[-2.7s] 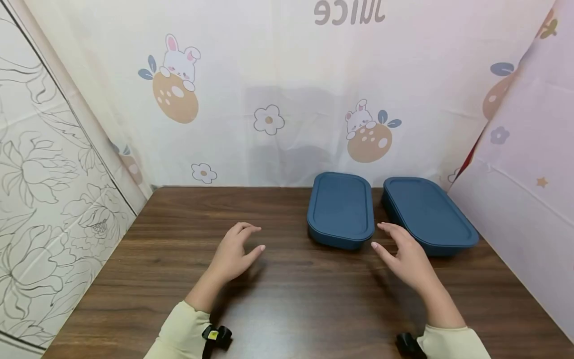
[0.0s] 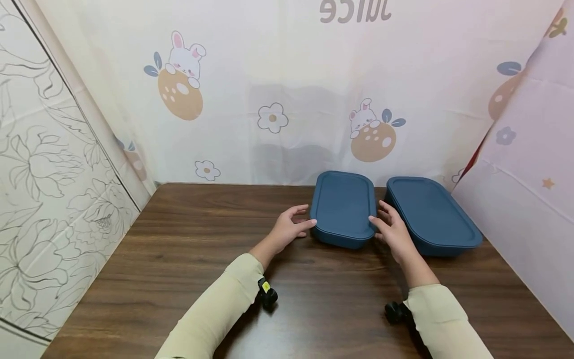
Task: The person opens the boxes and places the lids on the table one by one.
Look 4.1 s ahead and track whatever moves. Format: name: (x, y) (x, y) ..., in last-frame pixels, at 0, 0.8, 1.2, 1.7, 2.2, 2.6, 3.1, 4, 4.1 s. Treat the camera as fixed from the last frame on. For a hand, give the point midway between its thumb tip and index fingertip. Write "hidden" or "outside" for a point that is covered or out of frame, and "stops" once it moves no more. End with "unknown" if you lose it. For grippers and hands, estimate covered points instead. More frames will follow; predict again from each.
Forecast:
blue plastic lid: (343, 204) (344, 204) (343, 204) (338, 207) (332, 208) (329, 211) (325, 215) (316, 220) (315, 220)
blue plastic box base: (342, 242) (342, 243) (340, 243) (335, 246) (331, 250) (328, 253) (324, 258) (316, 265) (316, 265)
left hand: (322, 214) (326, 208) (324, 210) (318, 212) (311, 215) (307, 218) (302, 223) (293, 230) (292, 232)
right hand: (387, 208) (384, 207) (383, 208) (378, 209) (374, 212) (370, 215) (365, 218) (358, 222) (357, 224)

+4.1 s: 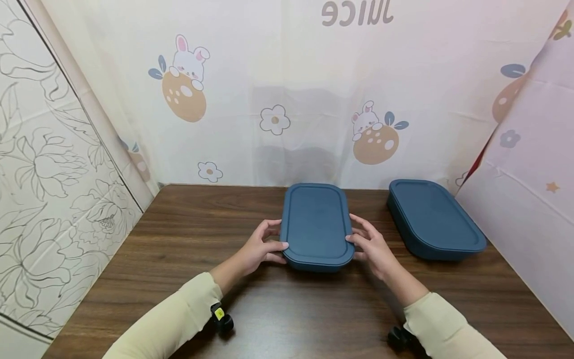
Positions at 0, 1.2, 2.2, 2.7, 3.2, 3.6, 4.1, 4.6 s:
blue plastic lid: (317, 222) (310, 236) stops
blue plastic box base: (317, 267) (312, 283) stops
left hand: (293, 234) (288, 250) (286, 250) (283, 246) (282, 246) (282, 249) (284, 252) (285, 253)
right hand: (359, 226) (352, 238) (352, 239) (355, 240) (357, 244) (360, 246) (361, 252) (358, 256)

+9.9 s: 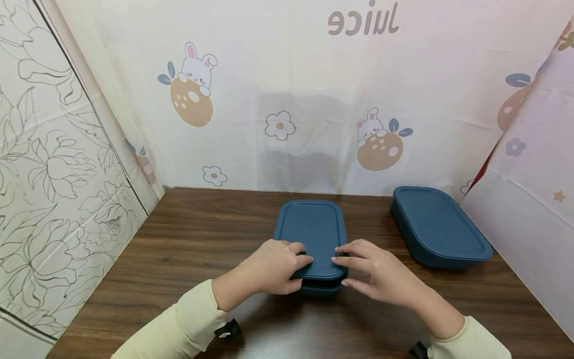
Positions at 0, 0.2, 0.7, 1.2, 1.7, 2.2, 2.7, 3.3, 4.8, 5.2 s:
blue plastic lid: (311, 238) (310, 238) (309, 236) (308, 235) (305, 231) (302, 227) (296, 225) (292, 223) (283, 215) (276, 208)
blue plastic box base: (317, 289) (317, 289) (317, 289) (317, 289) (317, 289) (317, 289) (317, 289) (317, 289) (309, 250) (309, 251)
left hand: (316, 271) (315, 270) (311, 267) (307, 266) (302, 264) (293, 259) (285, 258) (278, 256) (268, 250) (262, 246)
right hand: (345, 274) (346, 273) (350, 269) (354, 268) (360, 265) (364, 261) (368, 261) (366, 259) (353, 261) (353, 262)

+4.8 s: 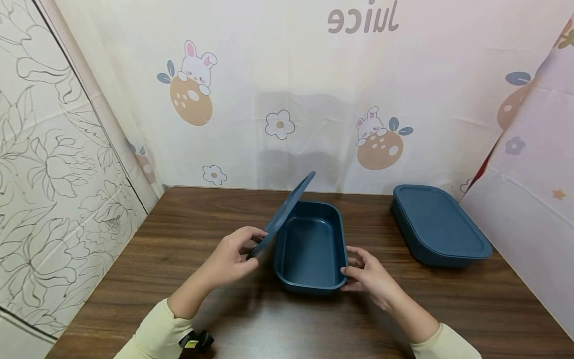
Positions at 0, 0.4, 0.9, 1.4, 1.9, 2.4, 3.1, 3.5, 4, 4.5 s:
blue plastic lid: (283, 213) (276, 206) (270, 207) (265, 204) (258, 203) (251, 201) (239, 201) (232, 201) (222, 201) (214, 203)
blue plastic box base: (310, 248) (310, 249) (312, 247) (313, 247) (313, 243) (313, 239) (307, 236) (304, 235) (299, 233) (295, 231)
left hand: (268, 249) (262, 244) (260, 242) (255, 238) (249, 234) (242, 230) (225, 222) (220, 222) (212, 223) (206, 223)
right hand: (353, 260) (353, 261) (353, 261) (353, 261) (354, 260) (354, 256) (348, 253) (345, 251) (339, 249) (333, 244)

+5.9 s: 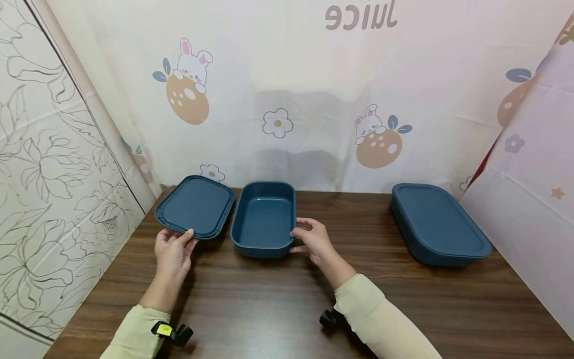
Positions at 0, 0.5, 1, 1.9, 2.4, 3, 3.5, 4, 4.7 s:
blue plastic box base: (265, 219) (256, 214) (250, 211) stops
left hand: (192, 227) (192, 228) (192, 231) (182, 235) (187, 240) (183, 243) (189, 241) (202, 236) (223, 239)
right hand: (301, 227) (292, 223) (286, 219) (285, 218) (286, 217) (286, 217) (287, 218) (295, 223) (299, 232)

